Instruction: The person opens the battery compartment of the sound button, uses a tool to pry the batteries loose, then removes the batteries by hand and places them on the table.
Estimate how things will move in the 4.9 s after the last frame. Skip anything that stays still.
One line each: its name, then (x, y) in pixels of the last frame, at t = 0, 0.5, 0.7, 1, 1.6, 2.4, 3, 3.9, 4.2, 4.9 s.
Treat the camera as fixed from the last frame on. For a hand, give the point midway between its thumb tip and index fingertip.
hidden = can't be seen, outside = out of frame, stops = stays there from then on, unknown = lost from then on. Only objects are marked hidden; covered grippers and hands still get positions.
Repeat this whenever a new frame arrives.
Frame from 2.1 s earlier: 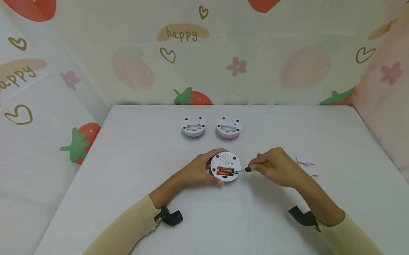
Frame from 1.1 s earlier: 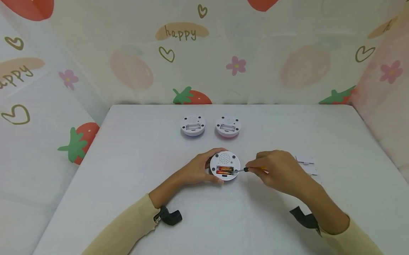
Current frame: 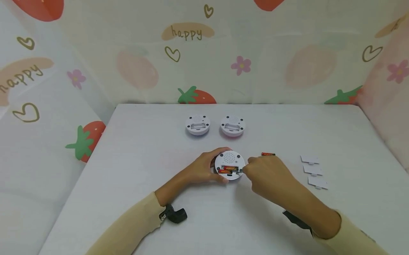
yellow-handled screwdriver: (242, 171) (243, 171) (245, 172) (251, 173) (271, 172) (279, 184) (289, 190) (286, 200) stops
right hand: (246, 175) (242, 173) (242, 172) (246, 172) (253, 168) (269, 179) (280, 184) (279, 196) (271, 184) (235, 168)

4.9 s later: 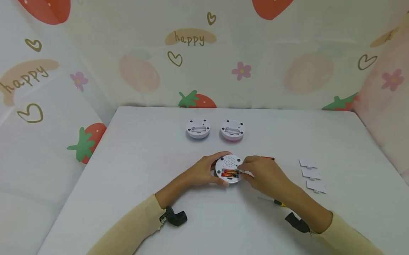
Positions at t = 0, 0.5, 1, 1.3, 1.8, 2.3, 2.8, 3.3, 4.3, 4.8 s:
red and black battery: (231, 171) (231, 172) (235, 168) (248, 164) (267, 172) (270, 176) stops
right hand: (235, 171) (232, 170) (238, 168) (249, 165) (265, 172) (269, 176) (269, 178) (257, 170) (226, 173) (225, 172)

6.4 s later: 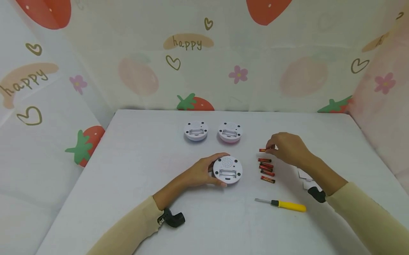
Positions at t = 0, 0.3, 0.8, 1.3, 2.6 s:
right hand: (260, 151) (260, 155) (259, 156) (251, 151) (235, 163)

